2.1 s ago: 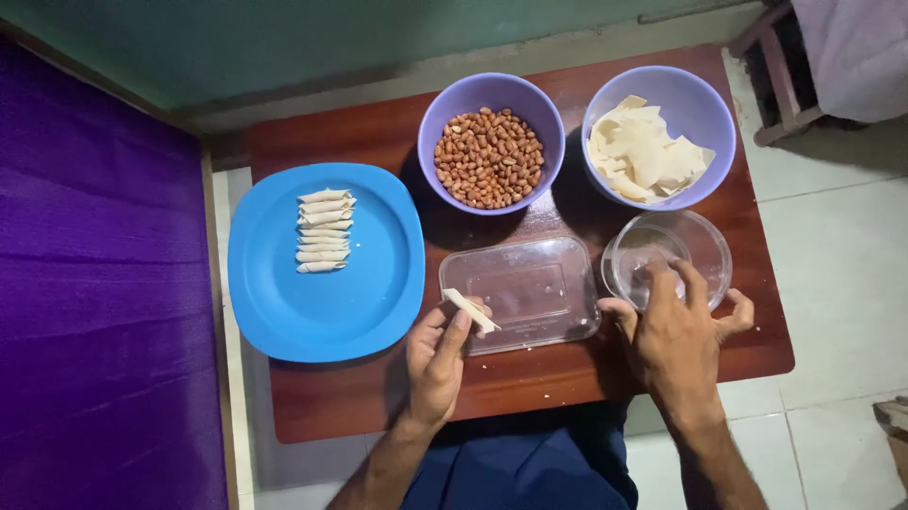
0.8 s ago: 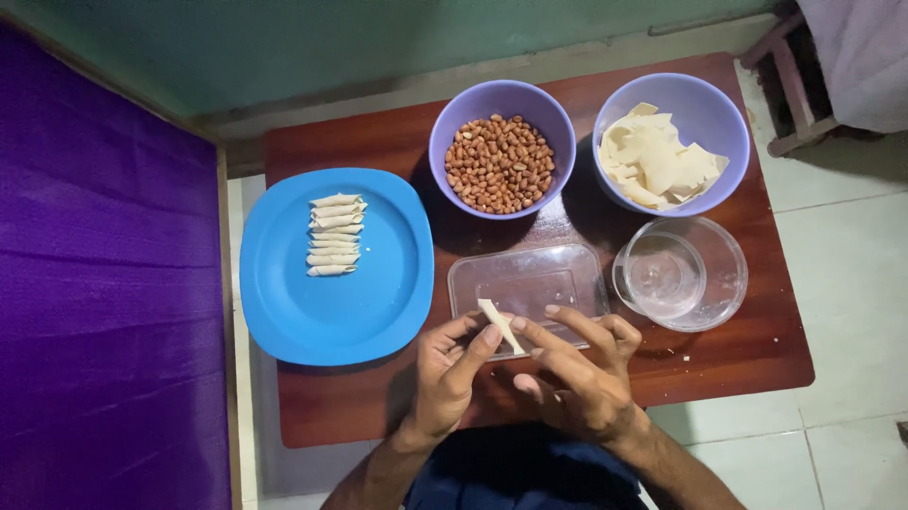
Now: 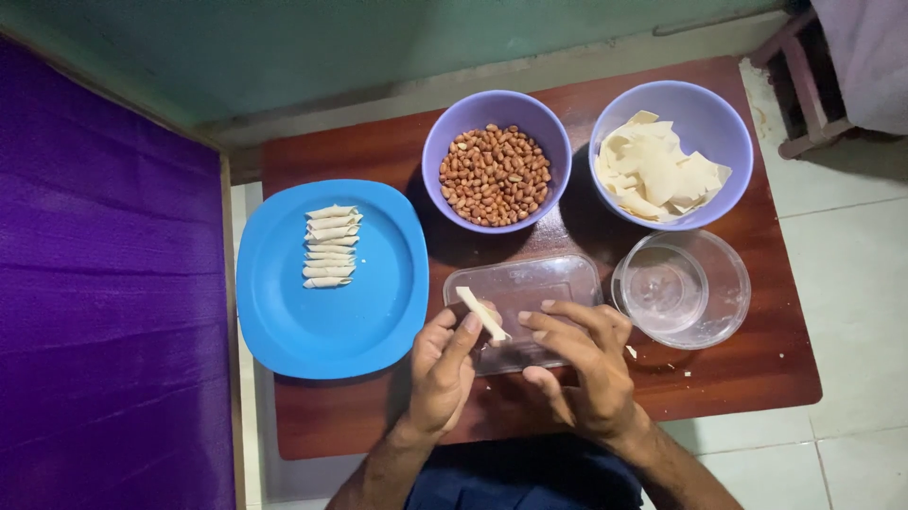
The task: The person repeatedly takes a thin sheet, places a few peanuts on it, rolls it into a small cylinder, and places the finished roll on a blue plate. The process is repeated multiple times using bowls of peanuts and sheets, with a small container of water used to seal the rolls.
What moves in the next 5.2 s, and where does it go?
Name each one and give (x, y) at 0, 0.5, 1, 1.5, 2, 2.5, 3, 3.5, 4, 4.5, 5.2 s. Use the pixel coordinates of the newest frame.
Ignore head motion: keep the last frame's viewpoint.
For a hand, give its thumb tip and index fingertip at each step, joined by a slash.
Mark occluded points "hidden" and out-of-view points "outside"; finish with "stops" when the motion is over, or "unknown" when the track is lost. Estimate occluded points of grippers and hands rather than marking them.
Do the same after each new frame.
small rolled pastry wrapper: (481, 313) (457, 312) (437, 316) (430, 311) (445, 313) (456, 314) (428, 324) (385, 324) (325, 323) (319, 305) (321, 291)
left hand: (475, 318)/(491, 312) (449, 311)/(472, 321) (428, 316)/(448, 323) (420, 312)/(444, 319) (437, 316)/(462, 319) (449, 317)/(469, 319) (423, 328)/(437, 333) (378, 335)/(392, 320) (324, 334)/(312, 306) (309, 309)/(302, 294) (305, 301)/(299, 294)
right hand: (531, 369)/(540, 342) (524, 360)/(523, 326) (538, 308)/(543, 285) (623, 292)/(627, 261) (616, 295)/(616, 269) (525, 335)/(528, 317) (487, 339)/(483, 320) (389, 369)/(399, 327) (341, 335)/(341, 322) (346, 309)/(341, 299) (345, 291)/(345, 291)

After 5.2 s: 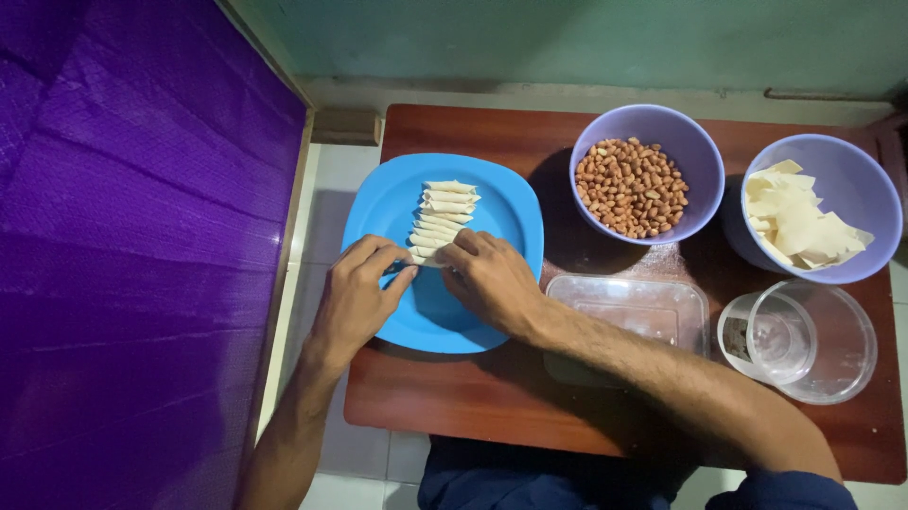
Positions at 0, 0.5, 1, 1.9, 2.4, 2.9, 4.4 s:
left hand: (412, 268)/(410, 260) (415, 266)/(414, 261) (423, 266)/(414, 263) (427, 268)/(422, 269) (427, 266)/(424, 268) (429, 270)/(425, 271) (634, 228)/(657, 165)
right hand: (448, 268)/(449, 267) (448, 275)/(442, 267) (458, 288)/(456, 277) (498, 309)/(498, 307) (508, 308)/(508, 308) (520, 308)/(519, 311) (776, 235)/(772, 198)

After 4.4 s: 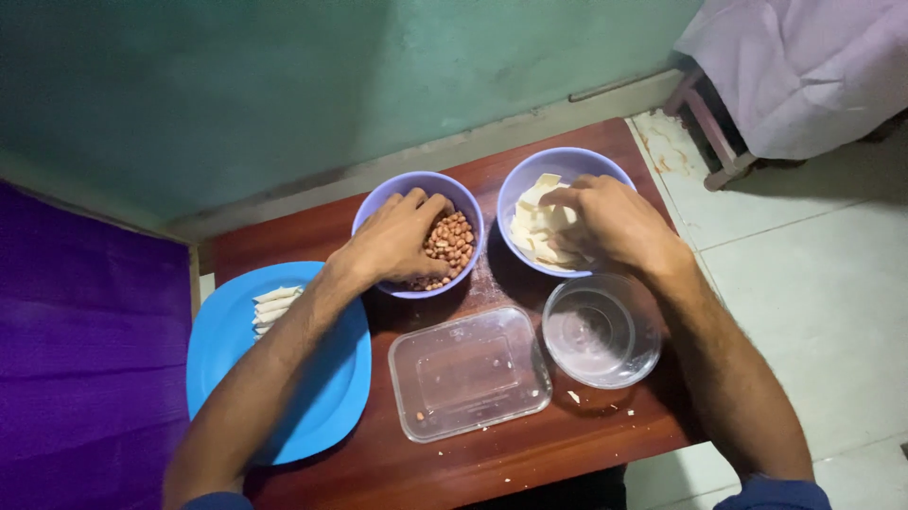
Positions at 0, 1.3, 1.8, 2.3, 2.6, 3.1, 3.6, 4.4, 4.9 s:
left hand: (445, 274)/(447, 212) (432, 230)/(422, 225) (509, 207)/(511, 196) (525, 205)/(534, 192) (536, 183)/(529, 183) (545, 154)/(543, 162) (546, 175)/(538, 167) (554, 220)/(549, 209) (548, 217)/(559, 191)
right hand: (562, 238)/(548, 207) (582, 197)/(567, 179) (576, 209)/(573, 199) (598, 175)/(591, 162) (582, 186)/(576, 176) (578, 189)/(586, 176) (574, 212)/(589, 198) (586, 189)/(594, 181) (569, 184)/(564, 176)

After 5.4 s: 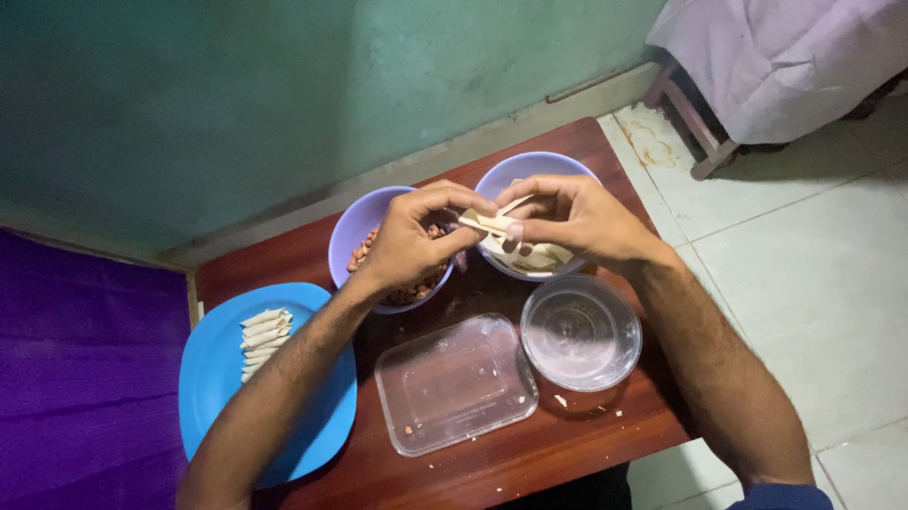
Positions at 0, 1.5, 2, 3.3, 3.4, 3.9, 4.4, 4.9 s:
thin pastry sheet: (492, 225) (498, 237) (497, 244) (486, 304) (480, 299) (431, 371) (424, 395) (432, 392)
left hand: (488, 235)/(492, 210) (482, 250)/(485, 233) (481, 243)/(480, 267) (471, 288)/(466, 289) (464, 296)/(455, 297) (430, 386)/(422, 377) (417, 412)/(415, 422) (426, 416)/(413, 432)
right hand: (511, 234)/(494, 203) (494, 234)/(484, 216) (488, 242)/(481, 221) (487, 301)/(451, 226) (485, 304)/(447, 231) (458, 360)/(418, 314) (468, 383)/(424, 359) (477, 376)/(430, 350)

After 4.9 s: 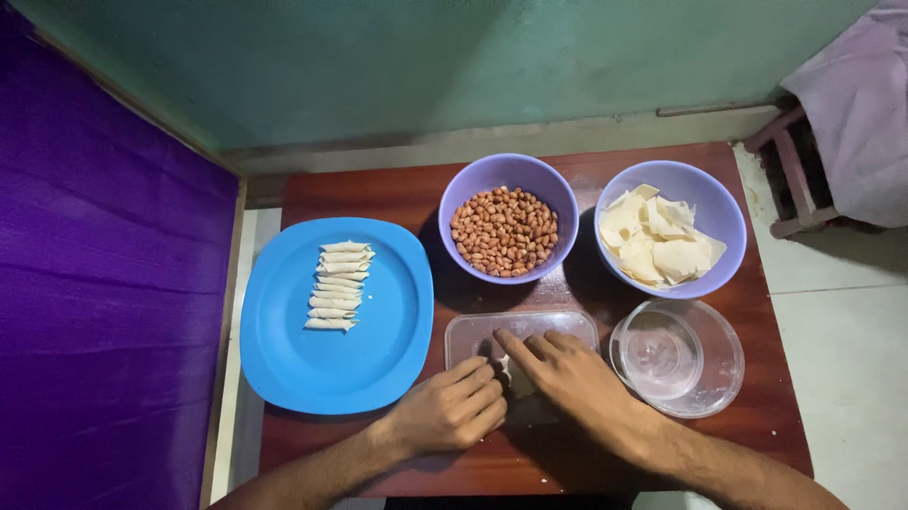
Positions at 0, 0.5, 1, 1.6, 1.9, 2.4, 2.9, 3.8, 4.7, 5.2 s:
left hand: (510, 396)/(488, 407) (519, 423)/(486, 410) (512, 417)/(496, 393) (504, 405)/(483, 394) (485, 387)/(489, 391) (488, 384)/(488, 397) (520, 459)/(525, 384) (513, 402)/(501, 400) (507, 406)/(491, 406) (506, 390)/(505, 388)
right hand: (539, 368)/(502, 329) (545, 281)/(518, 258) (514, 235)/(523, 245) (514, 214)/(528, 217) (496, 246)/(507, 248) (516, 211)/(527, 219) (496, 224)/(506, 224) (493, 198)/(505, 204) (537, 362)/(524, 364) (535, 391)/(529, 386)

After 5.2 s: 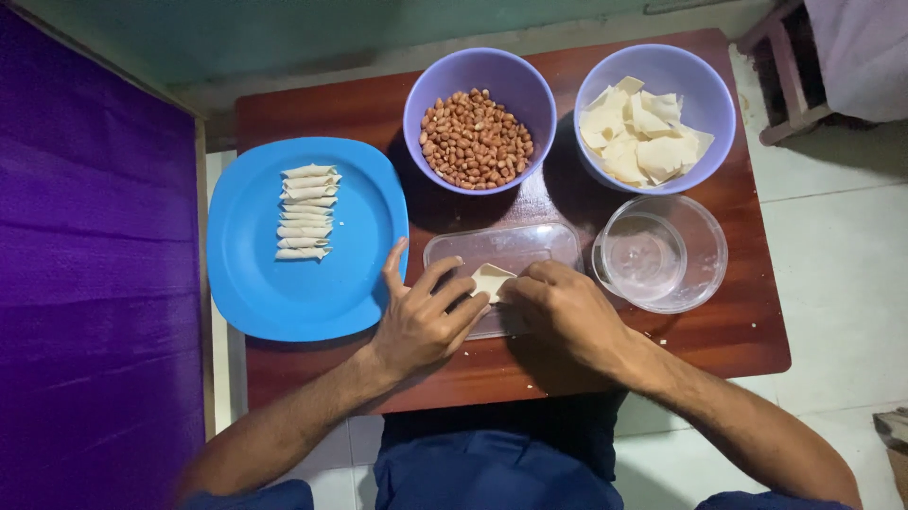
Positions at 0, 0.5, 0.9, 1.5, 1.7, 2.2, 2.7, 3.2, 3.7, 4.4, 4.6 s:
right hand: (517, 304)/(511, 300) (511, 313)/(503, 302) (503, 312)/(498, 305) (506, 311)/(499, 300) (507, 306)/(499, 298) (511, 304)/(503, 295) (504, 298)/(497, 292) (500, 298)/(494, 291) stops

